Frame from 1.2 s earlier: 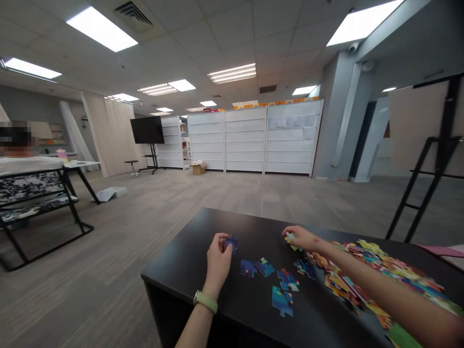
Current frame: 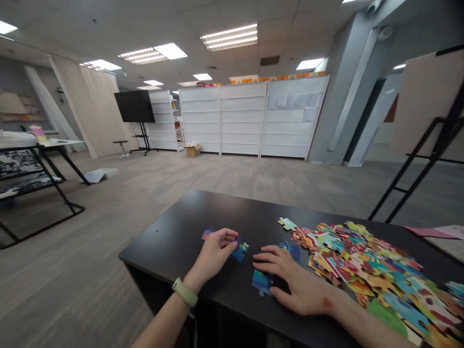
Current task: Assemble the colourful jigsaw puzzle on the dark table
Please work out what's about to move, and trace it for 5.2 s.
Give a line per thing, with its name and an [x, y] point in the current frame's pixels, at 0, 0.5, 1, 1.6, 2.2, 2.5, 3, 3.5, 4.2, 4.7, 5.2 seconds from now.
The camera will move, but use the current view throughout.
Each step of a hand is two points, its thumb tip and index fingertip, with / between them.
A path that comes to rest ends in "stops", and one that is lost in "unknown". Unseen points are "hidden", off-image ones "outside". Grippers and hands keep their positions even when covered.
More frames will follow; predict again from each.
blue puzzle piece with green motif: [241, 250] [246, 285] [244, 283] [244, 281] [244, 278] [243, 278] [244, 281] [246, 283] [246, 281] [236, 274] [234, 275]
blue and teal puzzle piece: [262, 281] [267, 278] [270, 286] [270, 286] [267, 285] [266, 284] [265, 283] [260, 281] [264, 281] [264, 283] [264, 266]
left hand: [238, 243]/[239, 237] [248, 271]/[257, 268] [250, 296]/[257, 275] [250, 290]/[256, 273] [241, 282]/[250, 266] [238, 290]/[249, 268] [240, 293]/[252, 272] [245, 294]/[256, 284] [241, 291]/[252, 274] [233, 285]/[240, 267] [229, 255]/[235, 237]
right hand: [276, 288]/[256, 265] [267, 292]/[272, 269] [286, 252]/[279, 253] [291, 259]/[271, 255] [281, 297]/[258, 281] [280, 296]/[257, 275] [277, 292]/[259, 283] [273, 292]/[255, 289] [273, 293]/[261, 273] [276, 297]/[266, 278] [268, 277]/[267, 265]

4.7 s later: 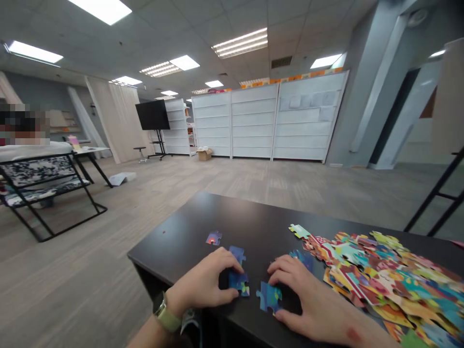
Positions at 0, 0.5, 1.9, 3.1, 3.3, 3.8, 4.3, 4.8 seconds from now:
dark indigo puzzle piece: [236, 254] [237, 253] [253, 288] [258, 302] [255, 310] [235, 288] [242, 288] [244, 289]
blue puzzle piece with green motif: [239, 283] [236, 283] [220, 268] [240, 267] [244, 267] [261, 286] [258, 288] [258, 289]
blue and teal puzzle piece: [269, 296] [269, 277] [271, 261] stops
left hand: [234, 294]/[243, 275] [232, 261]/[240, 243] [222, 279]/[223, 261] [258, 330]/[263, 295] [257, 347]/[261, 319] [235, 302]/[244, 284] [241, 301]/[251, 295] [244, 301]/[256, 299]
right hand: [282, 314]/[271, 291] [275, 289]/[274, 275] [280, 257]/[273, 247] [283, 281]/[261, 278] [280, 293]/[250, 281] [276, 298]/[265, 291] [274, 300]/[264, 297] [273, 302]/[265, 300]

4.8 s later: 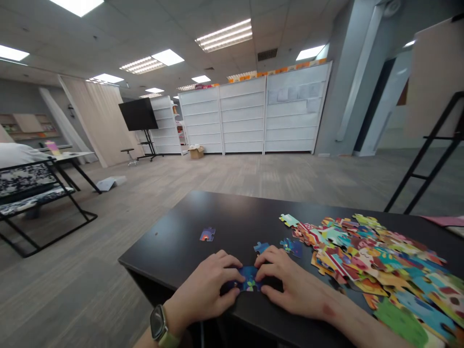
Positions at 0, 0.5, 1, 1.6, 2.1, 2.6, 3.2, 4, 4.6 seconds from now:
dark indigo puzzle piece: [238, 279] [235, 277] [220, 264] [239, 290] [241, 288] [213, 254] stops
blue puzzle piece with green motif: [251, 278] [259, 281] [261, 279] [261, 279] [261, 279] [266, 277] [243, 282] [241, 282] [239, 284]
dark blue puzzle piece with green specks: [291, 247] [291, 247] [289, 250] [290, 245] [292, 248] [290, 245] [261, 278] [255, 282] [255, 282]
left hand: [238, 291]/[249, 287] [229, 285]/[243, 278] [218, 270]/[227, 264] [234, 299]/[252, 285] [230, 294]/[257, 280] [250, 292]/[274, 289] [240, 290]/[245, 285] [241, 291]/[246, 279] [239, 290]/[245, 280]
right hand: [266, 288]/[258, 287] [267, 297]/[261, 285] [293, 253]/[282, 243] [299, 249]/[283, 234] [301, 255]/[284, 237] [296, 253]/[282, 239] [274, 286]/[260, 280] [269, 296]/[255, 296] [269, 296]/[258, 291]

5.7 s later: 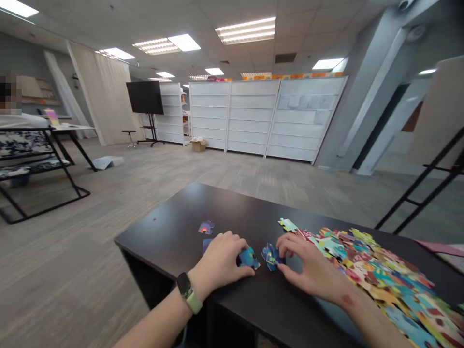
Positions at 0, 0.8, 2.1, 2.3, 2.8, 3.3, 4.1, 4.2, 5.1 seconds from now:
blue puzzle piece with green motif: hidden [230, 255] [238, 254] [237, 255] [239, 255] [234, 253] [240, 260] stops
blue and teal puzzle piece: [248, 258] [247, 284] stops
dark blue puzzle piece with green specks: [272, 255] [264, 261] [252, 257] [251, 257] [251, 256] [255, 259] [256, 263] stops
left hand: [257, 275]/[250, 256] [229, 264]/[238, 248] [238, 253]/[241, 253] [235, 255]/[243, 256] [233, 260]/[246, 253] [235, 260]/[240, 241] [232, 267]/[250, 257] [234, 268]/[251, 259] [233, 267]/[249, 249]
right hand: [284, 265]/[285, 264] [275, 272]/[261, 260] [259, 267]/[246, 261] [260, 270]/[245, 263] [260, 271]/[249, 259] [264, 267]/[256, 260] [264, 271]/[251, 262] [262, 270]/[250, 264] [269, 272]/[257, 253]

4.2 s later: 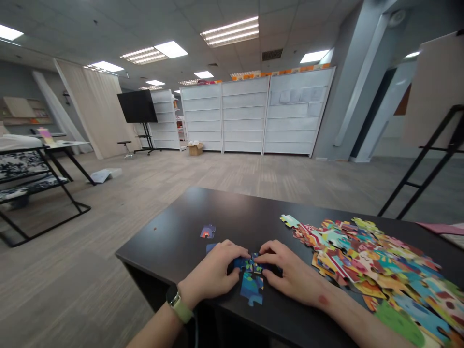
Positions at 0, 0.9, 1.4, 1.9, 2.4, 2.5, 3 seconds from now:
blue puzzle piece with green motif: [243, 263] [244, 261] [243, 260] [246, 253] [249, 250] [255, 245] [260, 240]
dark blue puzzle piece with green specks: [258, 264] [261, 262] [259, 262] [261, 252] [262, 245] [267, 243] [273, 239]
left hand: [237, 271]/[253, 260] [236, 271]/[251, 251] [237, 270]/[251, 247] [250, 253]/[252, 237] [256, 246]/[252, 238] [261, 244]/[258, 240] [262, 235]/[263, 232]
right hand: [266, 271]/[253, 265] [273, 272]/[260, 253] [272, 272]/[260, 262] [272, 253]/[264, 243] [270, 245]/[264, 241] [273, 242]/[268, 240] [281, 237]/[276, 238]

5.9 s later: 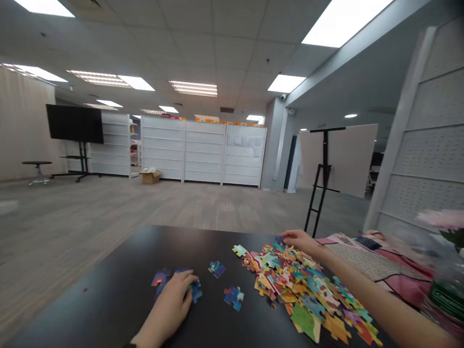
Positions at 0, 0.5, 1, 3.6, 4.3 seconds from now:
blue puzzle piece with orange dots: hidden [209, 278] [208, 298] [219, 308] [231, 297]
magenta puzzle piece: hidden hidden hidden [358, 319] [235, 335]
left hand: [188, 291]/[199, 282] [198, 295]/[204, 276] [187, 296]/[201, 283] [217, 321]/[221, 307] [235, 333]/[240, 315]

